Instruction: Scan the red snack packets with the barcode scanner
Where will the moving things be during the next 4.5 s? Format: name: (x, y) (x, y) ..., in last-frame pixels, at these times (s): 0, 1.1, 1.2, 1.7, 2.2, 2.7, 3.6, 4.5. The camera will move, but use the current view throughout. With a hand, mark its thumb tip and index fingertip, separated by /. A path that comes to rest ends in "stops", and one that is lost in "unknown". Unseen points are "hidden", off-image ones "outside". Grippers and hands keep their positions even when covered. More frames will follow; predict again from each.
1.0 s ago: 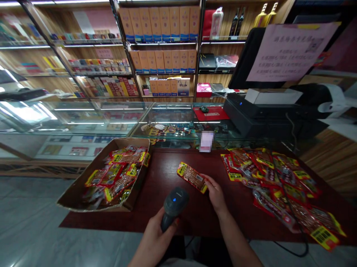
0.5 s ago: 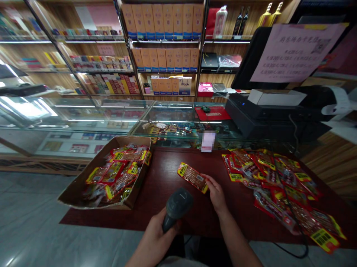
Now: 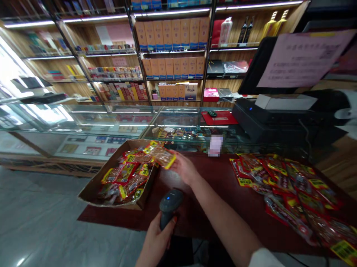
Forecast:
black handheld barcode scanner: (170, 205) (178, 201) (180, 201) (181, 207) (183, 212) (177, 210) (172, 208) (182, 204)
long red and yellow snack packet: (161, 155) (130, 157) stops
small red snack packet: hidden (225, 182) (226, 181) (213, 175) (204, 175) (199, 174) (183, 165) (145, 163)
small red snack packet: hidden hidden hidden hidden (226, 190) (226, 190) (226, 190) (225, 180)
long red and yellow snack packet: (241, 173) (222, 192) (223, 193) (223, 197) stops
left hand: (178, 216)/(175, 217) (188, 210)/(184, 214) (189, 211)/(184, 215) (185, 221)/(185, 220) (184, 228)/(186, 228) (179, 226)/(181, 227) (174, 224)/(176, 220) (182, 219)/(184, 217)
right hand: (174, 157)/(170, 154) (228, 185)/(231, 177) (228, 185)/(233, 176) (216, 176)/(216, 172) (207, 175)/(207, 170) (201, 174)/(202, 169) (183, 164)/(186, 161) (222, 184)/(223, 179)

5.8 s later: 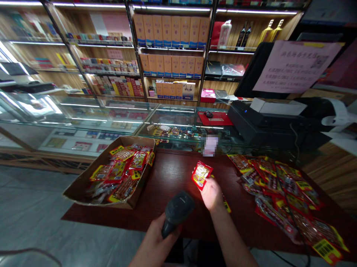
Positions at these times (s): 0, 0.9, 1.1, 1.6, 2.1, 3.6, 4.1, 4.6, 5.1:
black handheld barcode scanner: (178, 210) (177, 205) (168, 208) (163, 207) (177, 205) (174, 210) (170, 209) (171, 208) (173, 208)
small red snack packet: (201, 174) (195, 176) (186, 172) (137, 158) (137, 158) (137, 158) hidden hidden hidden
long red and yellow snack packet: (222, 198) (222, 198) (222, 198) (222, 198) (211, 188) (204, 186) (142, 167) stops
left hand: (179, 227)/(180, 228) (177, 223)/(179, 220) (172, 221)/(172, 221) (168, 220)/(167, 222) (180, 219)/(181, 218) (175, 227)/(180, 221) (173, 221)/(172, 221) unknown
right hand: (205, 177)/(201, 171) (199, 179)/(199, 172) (187, 170)/(188, 166) (189, 176)/(191, 164) (208, 183)/(207, 180) (205, 179)/(202, 177) (165, 150)/(166, 144) (247, 156)/(253, 155) (238, 167)/(238, 160)

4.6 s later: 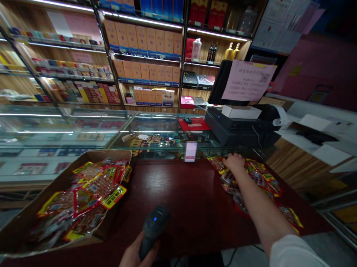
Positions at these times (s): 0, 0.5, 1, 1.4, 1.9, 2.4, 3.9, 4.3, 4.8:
black handheld barcode scanner: (151, 231) (153, 231) (155, 230) (153, 230) (149, 234) (152, 235) (147, 233) (143, 236) (144, 235)
long red and yellow snack packet: hidden hidden (201, 178) (201, 181) (187, 186) (185, 188) (96, 172) stops
long red and yellow snack packet: hidden hidden hidden hidden (199, 175) (199, 175) (183, 189) (175, 199) (177, 186)
right hand: (224, 159)/(229, 157) (217, 170)/(217, 164) (210, 182)/(204, 177) (207, 200)/(207, 185) (192, 189)/(193, 188) (185, 194)/(185, 194) (174, 205)/(178, 196) (181, 191)/(189, 176) (189, 188)/(188, 187)

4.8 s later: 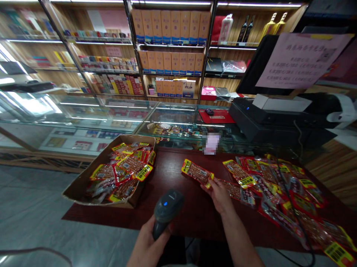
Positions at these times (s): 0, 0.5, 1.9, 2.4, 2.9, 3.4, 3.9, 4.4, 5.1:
black handheld barcode scanner: (167, 209) (171, 209) (171, 205) (169, 209) (172, 213) (172, 209) (162, 214) (170, 209) (175, 212)
long red and yellow snack packet: (197, 174) (193, 174) (125, 154) (125, 154) (125, 154) (125, 154) hidden hidden hidden
long red and yellow snack packet: (232, 190) (232, 190) (227, 187) (201, 180) (200, 180) (195, 183) (144, 172) (122, 182) (122, 182)
long red and yellow snack packet: (239, 174) (239, 174) (239, 174) (239, 174) (239, 174) (239, 174) (239, 174) (232, 168) (209, 184)
left hand: (173, 224)/(170, 227) (173, 226)/(172, 232) (177, 217)/(174, 221) (174, 225)/(173, 225) (174, 230)/(175, 234) (173, 225)/(175, 225) (166, 229)/(166, 230) (173, 223)/(173, 225) (176, 230)/(179, 225)
right hand: (209, 178)/(208, 177) (204, 179)/(202, 180) (234, 194)/(226, 178) (202, 175)/(196, 171) (202, 174)/(196, 171) (196, 176)/(189, 174) (151, 161)/(147, 157) (226, 175)/(227, 172) (214, 186)/(212, 179)

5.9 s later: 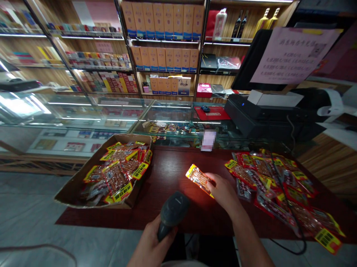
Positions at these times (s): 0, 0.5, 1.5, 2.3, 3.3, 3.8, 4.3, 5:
black handheld barcode scanner: (173, 211) (176, 206) (173, 207) (171, 208) (173, 205) (171, 205) (176, 199) (175, 200)
long red and yellow snack packet: (201, 180) (196, 178) (126, 174) stops
small clear dark snack packet: (244, 190) (244, 190) (244, 190) (204, 190) (197, 177) (197, 177) (193, 180) (191, 180)
left hand: (175, 228)/(177, 230) (176, 223)/(179, 220) (177, 220)/(176, 222) (174, 223)/(173, 227) (175, 221)/(176, 216) (174, 220)/(174, 222) (177, 211)/(179, 208) (177, 214)/(179, 209)
right hand: (210, 182)/(203, 174) (203, 180)/(197, 173) (217, 194)/(226, 185) (213, 190)/(199, 177) (203, 180)/(199, 173) (205, 181)/(198, 174) (202, 183)/(195, 177) (200, 182)/(195, 176)

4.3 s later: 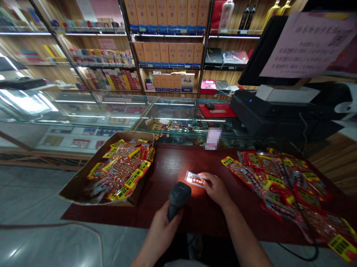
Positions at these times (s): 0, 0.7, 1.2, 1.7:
black handheld barcode scanner: (178, 198) (177, 199) (158, 208) (160, 202)
small clear dark snack packet: (196, 179) (194, 179) (138, 148) (114, 145)
left hand: (180, 211)/(182, 207) (180, 214)/(182, 208) (165, 220)/(165, 219) (170, 214)/(166, 217)
right hand: (205, 182)/(198, 176) (203, 181)/(198, 175) (145, 149)/(146, 143) (217, 169)/(216, 161)

